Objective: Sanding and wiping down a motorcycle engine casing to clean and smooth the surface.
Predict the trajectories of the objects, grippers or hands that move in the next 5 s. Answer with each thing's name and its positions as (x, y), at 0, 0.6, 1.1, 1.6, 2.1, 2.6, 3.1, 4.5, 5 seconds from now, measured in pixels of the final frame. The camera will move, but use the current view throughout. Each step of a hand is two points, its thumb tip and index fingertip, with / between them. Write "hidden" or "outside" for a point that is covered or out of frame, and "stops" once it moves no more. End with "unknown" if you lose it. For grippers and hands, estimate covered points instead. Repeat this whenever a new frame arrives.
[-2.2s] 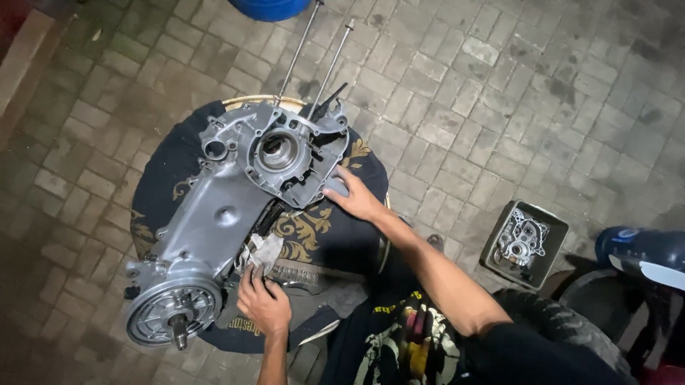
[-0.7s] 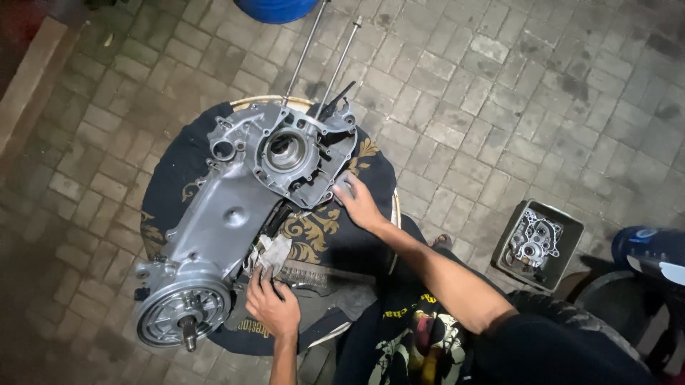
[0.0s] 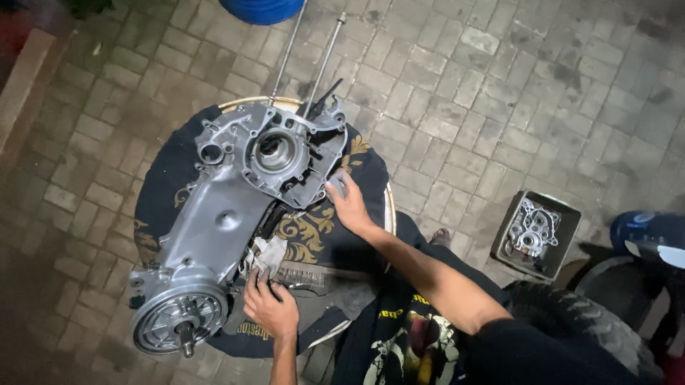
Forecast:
small grey piece of sandpaper: (336, 185) (336, 186) (339, 180) (340, 183) (334, 187) (334, 188) (332, 194) (327, 193) (325, 196)
left hand: (273, 286)/(266, 271) (271, 286)/(267, 271) (270, 285)/(268, 271) (272, 285)/(268, 270) (271, 284)/(268, 270) (272, 285)/(268, 270) (273, 284)/(269, 271) (185, 202)/(183, 205) (188, 201)/(183, 202)
right hand: (328, 181)/(332, 189) (325, 184)/(333, 189) (329, 176)/(341, 158) (340, 174)/(334, 172) (330, 179)/(332, 183) (328, 179)/(332, 184) (326, 187)/(329, 189) stops

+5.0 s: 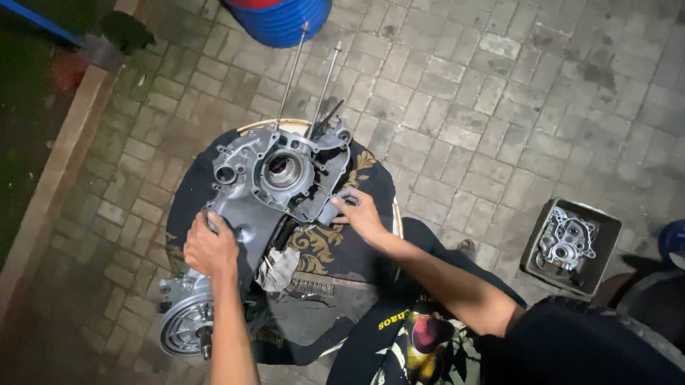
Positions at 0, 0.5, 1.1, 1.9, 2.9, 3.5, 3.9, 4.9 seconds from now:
small grey piece of sandpaper: (332, 209) (336, 207) (335, 208) (356, 187) (340, 209) stops
right hand: (331, 198)/(335, 198) (332, 198)/(335, 191) (334, 201)/(335, 200) (357, 178)/(356, 177) (333, 200)/(333, 202) (335, 198)/(338, 195) (336, 198)/(335, 202) (341, 196)/(354, 194)

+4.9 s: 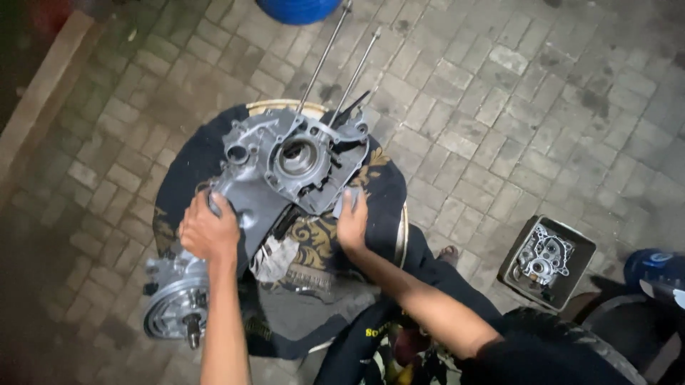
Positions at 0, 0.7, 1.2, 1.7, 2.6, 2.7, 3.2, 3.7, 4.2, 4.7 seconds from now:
small grey piece of sandpaper: (346, 201) (356, 189) (364, 179) (354, 196) (354, 196) (354, 196) (355, 196) (355, 198) (375, 184) (356, 201)
right hand: (349, 191)/(360, 191) (355, 181)/(366, 178) (367, 171)/(378, 168) (347, 197)/(348, 200) (345, 195)/(352, 199) (344, 198)/(350, 198) (347, 192)/(353, 201) (345, 196)/(350, 201) (362, 175)/(368, 179) (349, 194)/(348, 195)

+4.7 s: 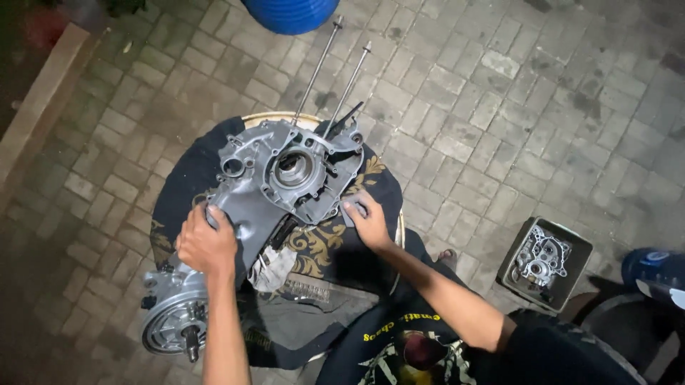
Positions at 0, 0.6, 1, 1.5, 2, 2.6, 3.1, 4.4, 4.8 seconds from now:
small grey piece of sandpaper: (351, 209) (342, 212) (355, 197) (344, 227) (346, 216) (346, 217) (344, 218) stops
right hand: (345, 201)/(343, 202) (344, 202)/(345, 201) (363, 186)/(359, 189) (337, 223)/(341, 215) (338, 213)/(339, 212) (335, 215)/(341, 214) (331, 217)/(337, 220) (335, 224)/(346, 209) (331, 221)/(340, 222)

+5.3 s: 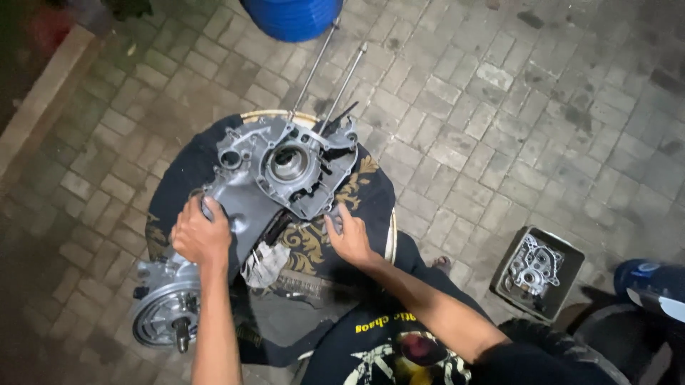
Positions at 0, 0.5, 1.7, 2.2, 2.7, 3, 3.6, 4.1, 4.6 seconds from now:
small grey piece of sandpaper: (335, 219) (335, 220) (325, 227) (311, 228) (314, 227) stops
right hand: (326, 218)/(333, 222) (329, 224)/(336, 214) (320, 218)/(319, 218) (314, 215)/(313, 219) (316, 217)/(317, 225) stops

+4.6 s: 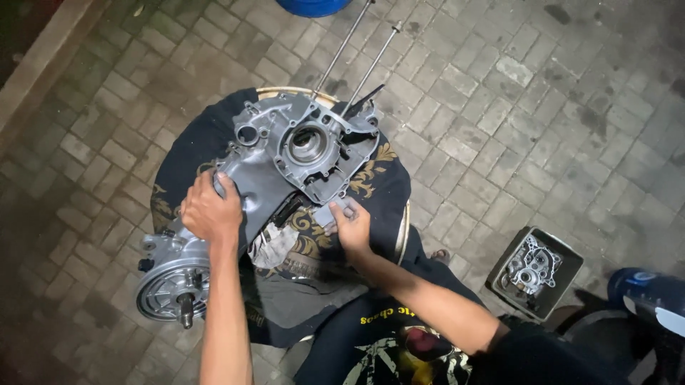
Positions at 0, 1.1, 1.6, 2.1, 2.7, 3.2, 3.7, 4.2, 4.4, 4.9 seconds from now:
small grey piece of sandpaper: (329, 213) (335, 225) (366, 210) (371, 230) (364, 245) (384, 175) (428, 133) (391, 159) (383, 164) (361, 166)
right hand: (332, 203)/(332, 208) (331, 240)/(324, 197) (364, 218)/(348, 208) (371, 229)/(361, 208) (368, 263)/(364, 243) (369, 176)/(377, 161) (413, 125)/(424, 129) (386, 162)/(382, 152) (376, 174)/(372, 163) (359, 191)/(356, 184)

